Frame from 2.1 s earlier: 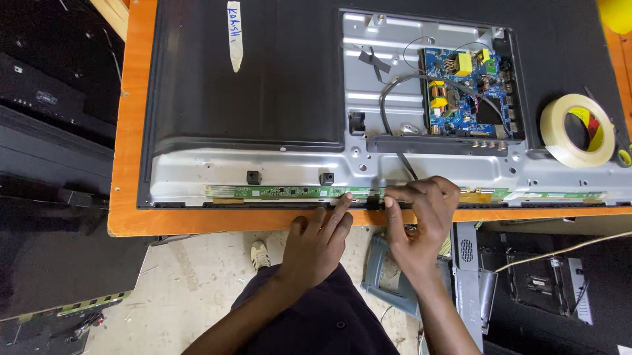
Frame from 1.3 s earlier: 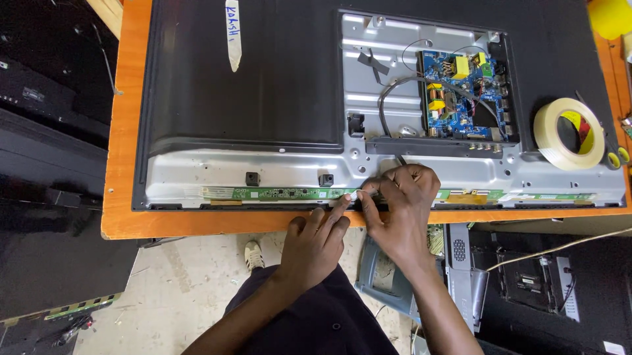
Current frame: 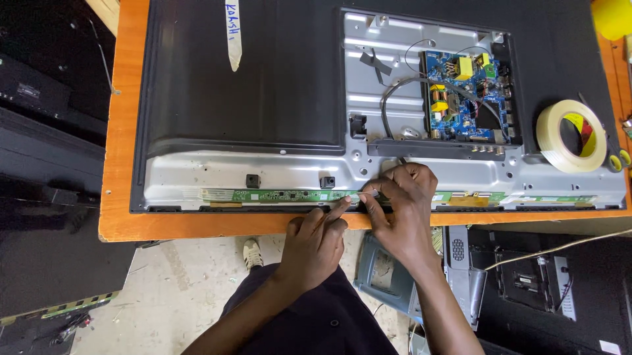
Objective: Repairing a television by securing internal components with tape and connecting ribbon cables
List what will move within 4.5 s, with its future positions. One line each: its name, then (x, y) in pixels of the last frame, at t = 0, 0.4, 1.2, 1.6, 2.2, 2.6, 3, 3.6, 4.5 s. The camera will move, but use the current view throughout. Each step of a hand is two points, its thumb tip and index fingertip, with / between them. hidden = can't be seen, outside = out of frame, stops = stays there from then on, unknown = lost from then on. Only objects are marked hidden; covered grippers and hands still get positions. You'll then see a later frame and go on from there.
left hand: (342, 225)/(347, 226) (344, 226)/(348, 226) (343, 230)/(346, 226) (344, 230)/(346, 225) (341, 228)/(345, 227) (337, 231)/(344, 228) (336, 229)/(343, 229) (332, 233)/(343, 228) (333, 235)/(342, 232)
right hand: (362, 193)/(365, 194) (359, 195)/(365, 195) (359, 193)/(370, 188) (357, 193)/(371, 186) (362, 205)/(361, 193) (376, 203)/(371, 192) (371, 205)/(368, 194) (374, 205)/(374, 194) (374, 221)/(374, 199)

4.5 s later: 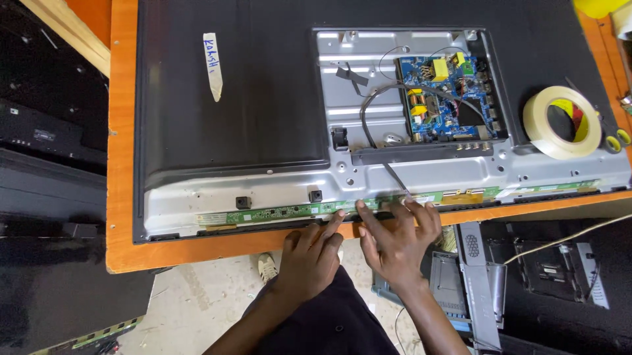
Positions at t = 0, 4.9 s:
right hand: (363, 226)/(361, 205) outside/(631, 180)

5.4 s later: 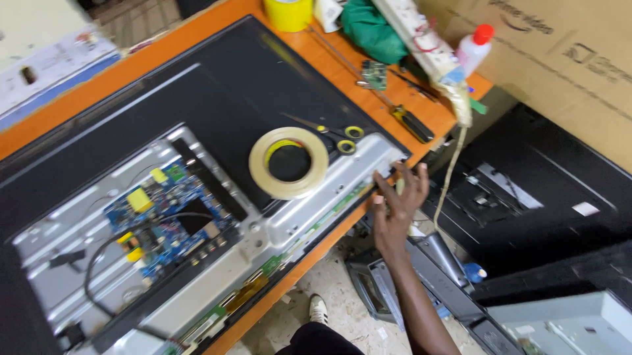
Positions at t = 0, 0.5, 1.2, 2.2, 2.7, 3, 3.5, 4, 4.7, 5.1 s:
black cable with white connector: (88, 288) (88, 288) (88, 288) (84, 302) (80, 300) (77, 302) (75, 298) (65, 300) stops
right hand: (376, 195)/(373, 175) (346, 217)/(358, 183) outside/(160, 348) outside (169, 343)/(165, 346) (173, 344)/(168, 344) (160, 353)/(144, 349) (160, 346)/(149, 345) (162, 339)/(159, 340) (155, 340)/(153, 343)

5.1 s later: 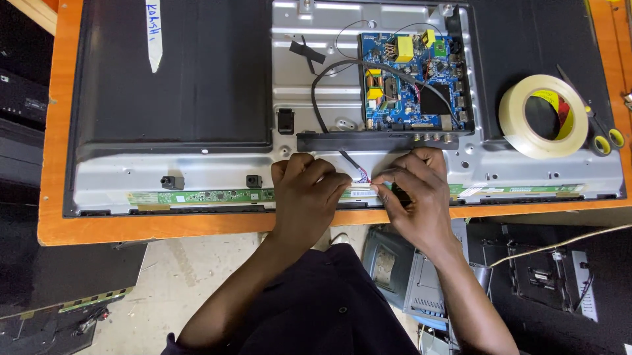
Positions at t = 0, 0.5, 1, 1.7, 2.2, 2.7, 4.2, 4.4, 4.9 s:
left hand: (355, 178)/(339, 194) (353, 185)/(345, 189) (350, 181)/(345, 187) (349, 180)/(346, 187) (350, 181)/(344, 188) (350, 182)/(343, 188) (340, 186)/(351, 183) stops

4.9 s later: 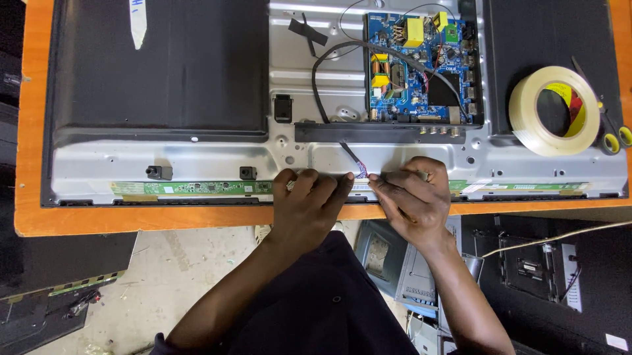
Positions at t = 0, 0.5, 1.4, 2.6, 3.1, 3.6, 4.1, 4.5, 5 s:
left hand: (340, 185)/(351, 176) (338, 185)/(350, 176) (333, 180)/(352, 172) (330, 180)/(348, 173) (333, 180)/(347, 174) (331, 177)/(349, 174) (338, 179)/(353, 172) (341, 186)/(352, 179) (345, 187)/(350, 177)

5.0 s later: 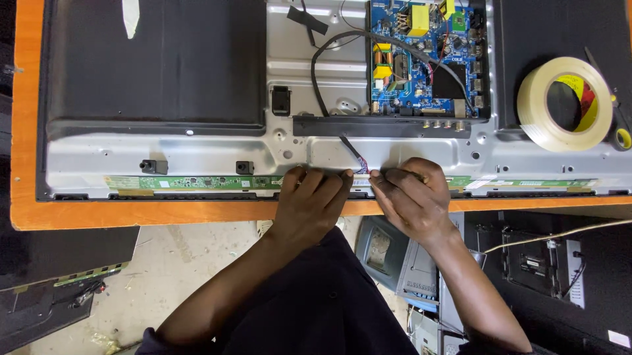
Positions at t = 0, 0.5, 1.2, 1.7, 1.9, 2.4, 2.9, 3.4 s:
left hand: (344, 182)/(350, 172) (347, 181)/(351, 172) (348, 181)/(352, 172) (350, 171)/(351, 167) (350, 178)/(348, 177) (352, 179)/(349, 175) (347, 175)/(353, 174) (356, 178)/(359, 171)

